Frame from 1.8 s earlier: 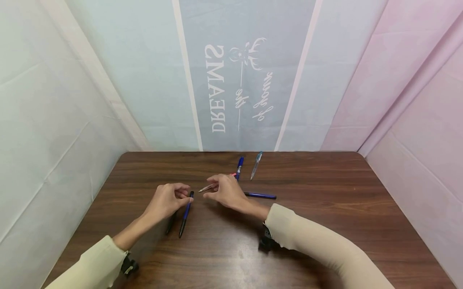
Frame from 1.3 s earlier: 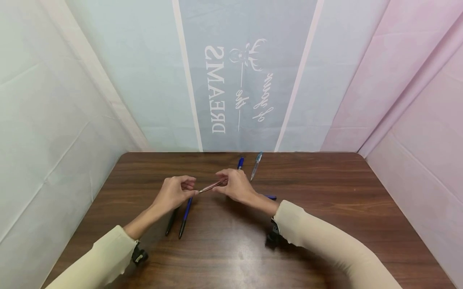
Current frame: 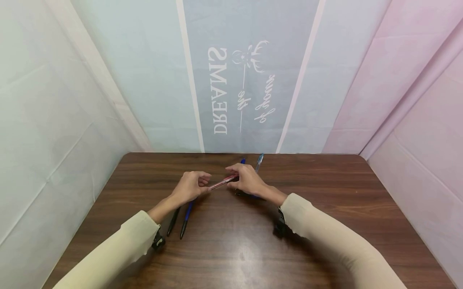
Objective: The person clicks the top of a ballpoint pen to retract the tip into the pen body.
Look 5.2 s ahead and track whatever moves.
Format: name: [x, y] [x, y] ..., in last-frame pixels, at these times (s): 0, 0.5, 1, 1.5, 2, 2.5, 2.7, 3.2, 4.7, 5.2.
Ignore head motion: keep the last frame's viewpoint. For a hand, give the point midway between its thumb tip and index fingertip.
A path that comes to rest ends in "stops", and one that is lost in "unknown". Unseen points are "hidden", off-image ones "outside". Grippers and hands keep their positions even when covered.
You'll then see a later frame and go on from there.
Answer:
clear red pen: [220, 184] [220, 184] [220, 184] [218, 184] [219, 181] [219, 176] [220, 175] [221, 171] [222, 182] [221, 182]
left hand: [213, 185] [215, 187] [212, 190] [212, 189] [211, 185] [210, 182] [212, 182] [215, 184] [224, 190] [224, 190]
right hand: [229, 178] [228, 179] [227, 180] [227, 182] [228, 179] [228, 174] [228, 172] [228, 163] [223, 165] [222, 165]

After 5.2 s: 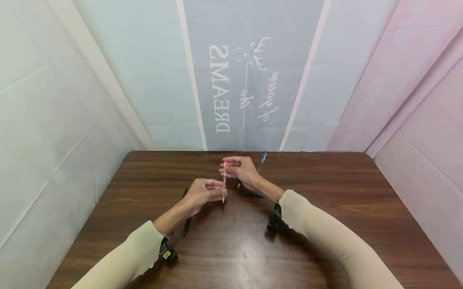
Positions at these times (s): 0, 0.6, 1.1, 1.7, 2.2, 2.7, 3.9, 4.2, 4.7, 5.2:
clear red pen: [224, 182] [226, 181] [225, 182] [223, 183] [218, 190] [213, 196] [205, 210] [205, 212] [203, 214] [202, 216]
left hand: [227, 190] [229, 188] [228, 189] [225, 192] [220, 199] [215, 206] [207, 222] [205, 225] [203, 229] [203, 229]
right hand: [225, 164] [226, 164] [226, 164] [224, 165] [220, 172] [216, 177] [209, 193] [208, 196] [207, 199] [206, 200]

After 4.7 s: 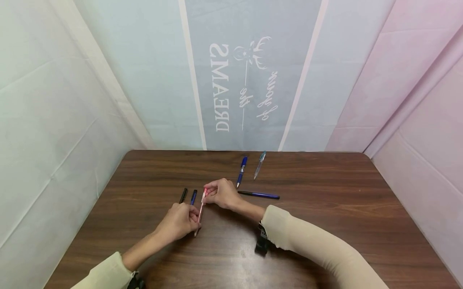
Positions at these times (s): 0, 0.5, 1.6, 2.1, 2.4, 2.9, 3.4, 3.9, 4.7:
left hand: [200, 226] [200, 226] [207, 205] [212, 186] [215, 179] [222, 173] [228, 170] [234, 170] [241, 175]
right hand: [205, 196] [205, 198] [215, 188] [226, 175] [234, 171] [243, 164] [249, 160] stops

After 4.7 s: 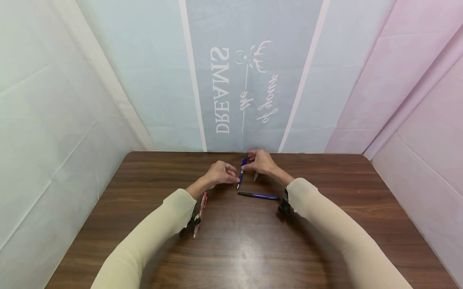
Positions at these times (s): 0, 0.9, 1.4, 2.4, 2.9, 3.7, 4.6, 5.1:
blue pen with silver band: [241, 173] [242, 173] [240, 169] [239, 170] [238, 169] [238, 171] [240, 183] [236, 176]

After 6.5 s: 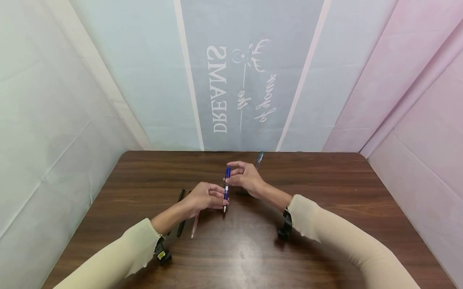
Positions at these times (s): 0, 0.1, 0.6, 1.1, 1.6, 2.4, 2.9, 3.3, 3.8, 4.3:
blue pen with silver band: [226, 189] [225, 191] [222, 200] [219, 207] [216, 211] stops
left hand: [229, 199] [228, 201] [225, 211] [221, 220] [218, 226] [218, 227] [217, 224] [218, 224] [218, 217] [222, 196]
right hand: [230, 173] [229, 175] [226, 183] [223, 190] [220, 196] [219, 198] [219, 198] [220, 199] [225, 196] [236, 189]

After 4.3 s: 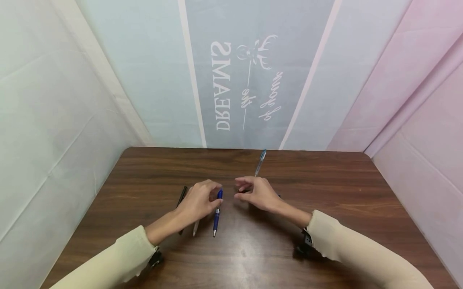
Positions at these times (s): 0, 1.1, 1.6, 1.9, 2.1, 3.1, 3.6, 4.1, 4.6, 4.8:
blue pen with black grip: [263, 210] [263, 210] [263, 210] [263, 210] [263, 210] [255, 207] [256, 205] [255, 203] [257, 208] [256, 214]
left hand: [224, 196] [243, 186] [249, 189] [251, 190] [253, 190] [255, 194] stops
right hand: [238, 189] [270, 193] [275, 194] [276, 195] [276, 195] [274, 197] [274, 195] [273, 187] [270, 176] [268, 173]

